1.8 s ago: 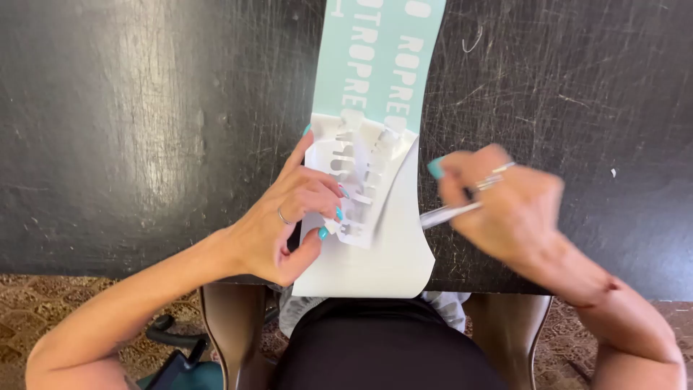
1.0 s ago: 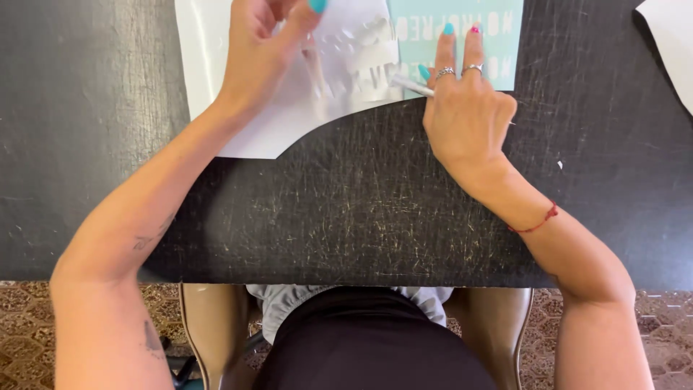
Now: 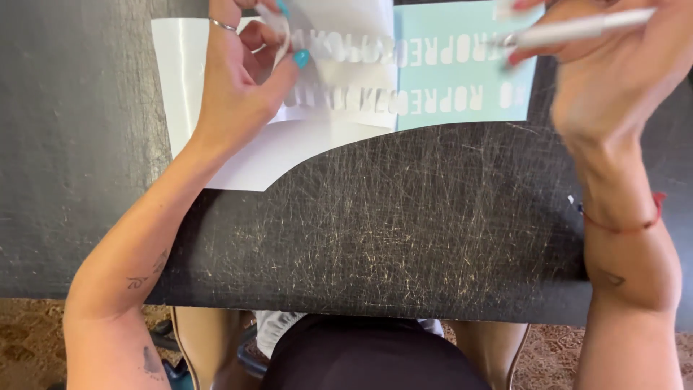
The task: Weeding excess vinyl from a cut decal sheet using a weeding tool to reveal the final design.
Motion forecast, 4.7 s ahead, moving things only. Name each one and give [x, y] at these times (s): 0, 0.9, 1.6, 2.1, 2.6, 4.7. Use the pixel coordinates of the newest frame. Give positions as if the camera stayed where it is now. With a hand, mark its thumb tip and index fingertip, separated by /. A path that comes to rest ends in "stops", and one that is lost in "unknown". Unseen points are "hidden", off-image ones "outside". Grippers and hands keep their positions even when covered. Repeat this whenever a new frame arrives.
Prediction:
white and mint vinyl decal sheet: [346, 76] [342, 62] [343, 57] [355, 62] [354, 58] [351, 67]
white pen-style weeding tool: [585, 27] [494, 28] [510, 9] [514, 21] [510, 15] [516, 9]
left hand: [300, 54]/[274, 16] [288, 50]/outside [288, 45]/outside [297, 53]/outside [293, 48]/outside [286, 65]/outside
right hand: outside/[551, 29] [425, 45]/[456, 30] [440, 30]/[481, 15] [455, 41]/[483, 24] [443, 34]/[479, 15] outside

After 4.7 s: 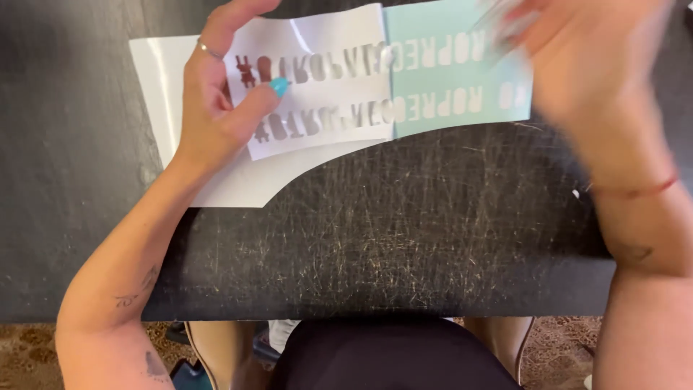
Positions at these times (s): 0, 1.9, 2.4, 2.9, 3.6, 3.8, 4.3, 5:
white and mint vinyl decal sheet: [341, 87] [301, 129] [292, 136] [318, 79] [343, 89] [338, 87] [342, 89] [343, 90]
white pen-style weeding tool: [514, 13] hidden hidden [510, 37] [504, 64] [505, 62] [495, 74] [493, 80]
left hand: [272, 89]/[274, 7] [242, 121]/[258, 34] [249, 120]/[275, 88] [247, 75]/[274, 50] [271, 80]/[249, 39] [265, 80]/[240, 30] [258, 86]/[258, 55] [268, 86]/[268, 60]

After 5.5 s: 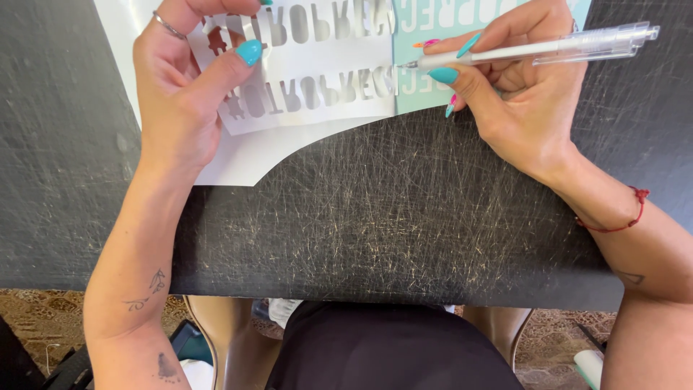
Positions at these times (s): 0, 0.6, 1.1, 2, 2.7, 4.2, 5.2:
white and mint vinyl decal sheet: [346, 57] [345, 58] [331, 65] [334, 59] stops
white pen-style weeding tool: [531, 50] [536, 38] outside outside outside outside outside
left hand: [250, 52]/[247, 16] [247, 56]/[252, 23] [247, 61]/[260, 36] [247, 60]/[262, 29] [238, 64]/[245, 25] [236, 78]/[236, 57] [238, 76]/[235, 57]
right hand: [450, 60]/[496, 44] [472, 54]/[506, 42] outside/[451, 4] outside outside [431, 13]/[455, 15] [433, 10]/[455, 11]

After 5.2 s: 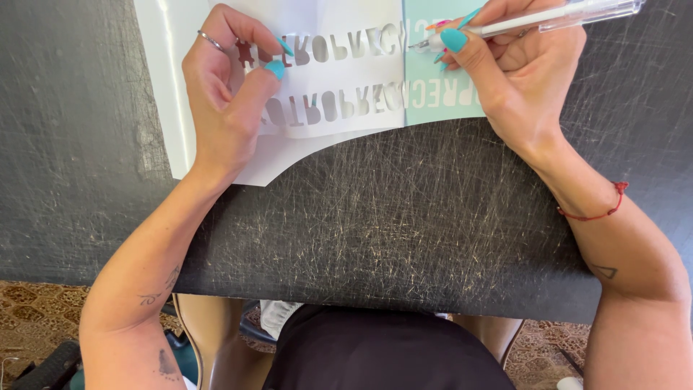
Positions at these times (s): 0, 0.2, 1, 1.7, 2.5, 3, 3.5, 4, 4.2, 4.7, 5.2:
white and mint vinyl decal sheet: [363, 65] [362, 66] [359, 71] [347, 70] [351, 86] [350, 77] [360, 70] [358, 71] [357, 69] [357, 67] [347, 65]
white pen-style weeding tool: [525, 23] [553, 34] [512, 45] [426, 170] [420, 165] [524, 101] [508, 107] [506, 111] [507, 113] [540, 84] [428, 104]
left hand: [272, 74]/[273, 56] [271, 73]/[272, 54] [278, 65]/[280, 46] [266, 70]/[271, 49] [252, 109]/[268, 59] [258, 91]/[265, 31] [264, 82]/[250, 5] [264, 86]/[249, 7] [262, 81]/[245, 5] [236, 71]/outside [226, 70]/outside
right hand: [451, 29]/[469, 32] [456, 42]/[483, 42] [436, 67]/[467, 59] [389, 154]/[411, 91] [395, 143]/[413, 81] [441, 82]/[459, 69] [434, 98]/[454, 103] [438, 102]/[453, 110] [441, 107]/[453, 115] [459, 89]/[475, 84] [422, 74]/[397, 32]

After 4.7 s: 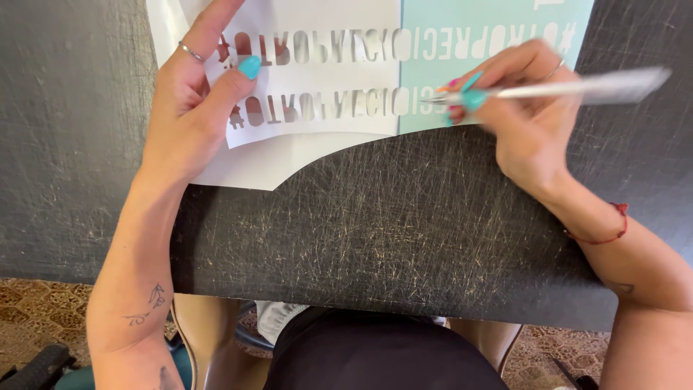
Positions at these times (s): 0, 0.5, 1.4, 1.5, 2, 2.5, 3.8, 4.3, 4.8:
white and mint vinyl decal sheet: [368, 68] [358, 66] [348, 79] [343, 77] [348, 76] [336, 79] stops
white pen-style weeding tool: [547, 89] [435, 107] [432, 163] [426, 163] [432, 185] [474, 146] [448, 149] [453, 146] [454, 146]
left hand: [248, 67]/outside [239, 66]/outside [219, 96]/[201, 19] [215, 91]/[196, 16] [202, 86]/[191, 12] [208, 80]/[204, 26] [219, 86]/[202, 23] [208, 82]/[206, 39] [187, 79]/[186, 42]
right hand: [467, 93]/[483, 88] [429, 78]/[407, 35] [433, 116]/[394, 108] [431, 117]/[392, 106] [424, 139]/[404, 107] [410, 124]/[419, 127] [399, 122]/[401, 133] [409, 117]/[406, 129] [409, 119]/[407, 130]

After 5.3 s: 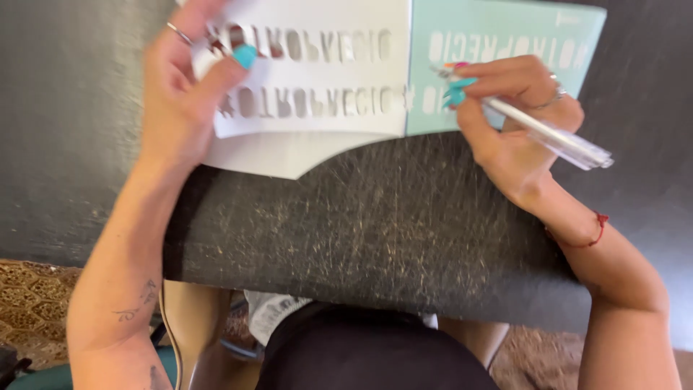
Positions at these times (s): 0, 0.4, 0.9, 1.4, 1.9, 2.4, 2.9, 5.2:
white and mint vinyl decal sheet: [384, 67] [388, 66] [383, 72] [394, 71] [398, 73] [398, 69] [402, 71] [431, 66]
white pen-style weeding tool: [522, 119] [495, 95] [505, 94] [503, 91] [510, 88] [506, 84] [511, 83] hidden
left hand: [248, 57]/[245, 3] [269, 68]/outside [288, 84]/[272, 6] [294, 86]/[286, 3] [290, 80]/outside [290, 77]/outside [277, 64]/outside [265, 77]/outside
right hand: [454, 87]/[462, 93] [443, 66]/[444, 73] [455, 70]/[456, 71] [449, 62]/[452, 65] [460, 64]/[462, 66] stops

